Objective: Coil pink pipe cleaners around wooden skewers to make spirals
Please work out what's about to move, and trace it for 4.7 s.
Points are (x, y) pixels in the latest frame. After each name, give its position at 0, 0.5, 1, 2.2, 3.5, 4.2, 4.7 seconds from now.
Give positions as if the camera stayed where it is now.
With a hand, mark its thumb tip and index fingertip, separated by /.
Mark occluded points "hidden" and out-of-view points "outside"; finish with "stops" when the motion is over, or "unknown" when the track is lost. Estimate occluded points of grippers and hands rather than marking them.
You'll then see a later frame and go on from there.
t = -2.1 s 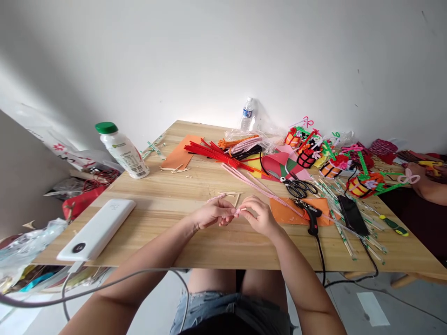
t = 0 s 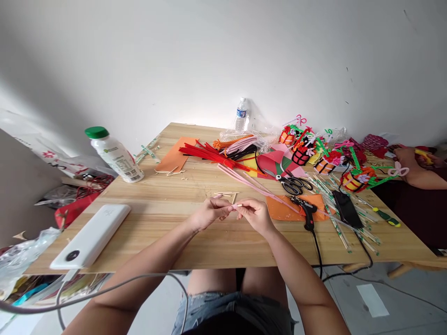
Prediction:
pink pipe cleaner coiled on a short skewer: (234, 207) (234, 207) (234, 207) (235, 208) (233, 199) (232, 197) (231, 203)
left hand: (236, 208)/(232, 217) (234, 208)/(233, 217) (235, 208)/(230, 215) (234, 211)/(227, 219) (231, 202)/(232, 206) (230, 202)/(233, 203) (231, 201)/(233, 212)
right hand: (236, 208)/(235, 209) (238, 207)/(237, 209) (236, 209)/(235, 210) (241, 236)/(230, 236) (232, 201)/(232, 203) stops

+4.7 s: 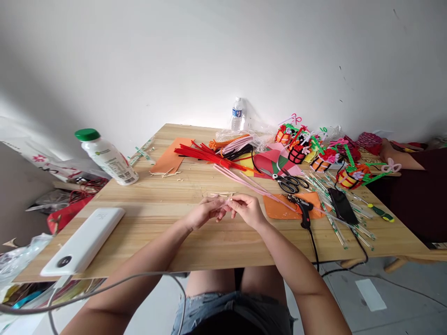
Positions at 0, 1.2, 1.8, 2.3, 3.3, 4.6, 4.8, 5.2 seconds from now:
left hand: (227, 200)/(229, 212) (225, 200)/(227, 208) (226, 204)/(227, 205) (226, 203)/(229, 204) (224, 203)/(229, 201) (226, 204)/(230, 205) (225, 204)/(231, 200) (226, 205)/(232, 205)

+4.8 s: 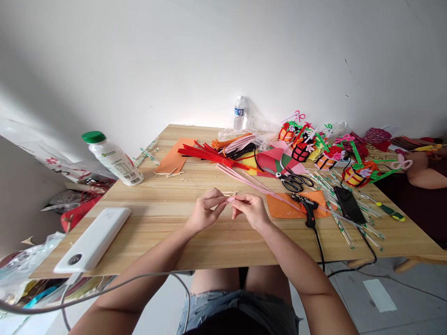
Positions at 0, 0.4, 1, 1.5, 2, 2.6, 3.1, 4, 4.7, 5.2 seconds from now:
pink pipe cleaner coiled on a short skewer: (230, 199) (230, 201) (230, 201) (228, 200) (225, 202) (227, 194) (206, 182) (209, 185) stops
left hand: (228, 204)/(234, 199) (229, 205)/(235, 204) (229, 206)/(235, 203) (231, 205)/(233, 201) (230, 203)/(232, 203) (228, 204)/(228, 190) (207, 182)/(206, 181) (222, 199)/(223, 189) (220, 199)/(220, 192) (220, 201)/(220, 196)
right hand: (231, 201)/(231, 200) (232, 203)/(235, 205) (232, 202)/(234, 204) (232, 202)/(233, 200) (233, 203)/(233, 201) (238, 195)/(239, 193) (247, 186)/(248, 186) (208, 241)/(219, 245) (257, 188)/(250, 200) (268, 181)/(263, 187)

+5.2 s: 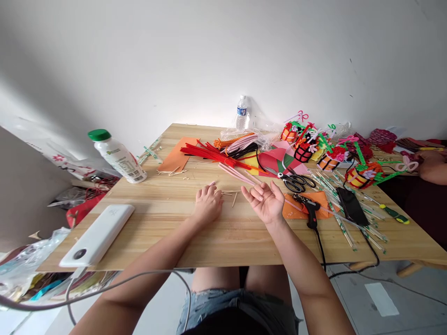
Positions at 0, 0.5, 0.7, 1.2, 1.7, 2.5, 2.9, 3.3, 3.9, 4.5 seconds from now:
pink pipe cleaner: hidden hidden hidden hidden hidden (269, 189) (268, 188) (268, 188) (255, 193) (253, 196)
right hand: (270, 180)/(265, 187) (269, 181)/(264, 187) (269, 181)/(263, 187) (230, 210)/(244, 220) (253, 169)/(255, 178) (254, 170)/(261, 176) (250, 170)/(260, 175) (249, 171)/(260, 176) (233, 190)/(233, 190) (238, 191)/(235, 188)

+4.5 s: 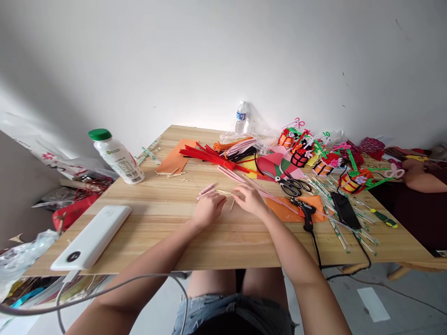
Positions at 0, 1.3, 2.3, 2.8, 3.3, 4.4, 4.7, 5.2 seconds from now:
pink pipe cleaner: (251, 199) (235, 202) (234, 198) (233, 199) (232, 201) (258, 215) (258, 214) (236, 206)
short wooden skewer: (226, 195) (224, 193) (226, 195) (227, 197) (227, 200) (229, 207) (230, 205) (229, 202)
left hand: (225, 199)/(226, 203) (223, 193)/(228, 194) (226, 199)/(226, 200) (228, 200)/(227, 201) (227, 199)/(223, 205) (228, 206)/(223, 209) (230, 207)/(228, 206) (229, 207)/(228, 206)
right hand: (237, 194)/(234, 191) (230, 205)/(225, 200) (231, 201)/(230, 199) (230, 202)/(230, 199) (228, 205)/(228, 202) (231, 208)/(230, 209) (232, 207)/(233, 208) (230, 206)/(233, 205)

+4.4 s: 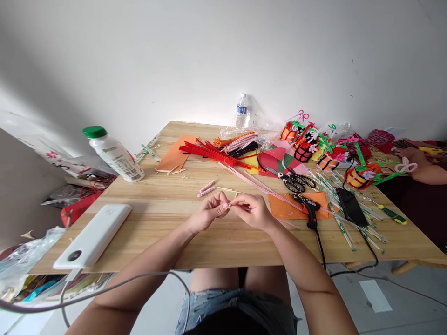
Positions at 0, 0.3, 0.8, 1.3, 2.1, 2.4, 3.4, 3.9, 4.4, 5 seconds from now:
pink pipe cleaner: (260, 213) (260, 212) (236, 204) (235, 204) (235, 210) (238, 212) (237, 209) (235, 205) stops

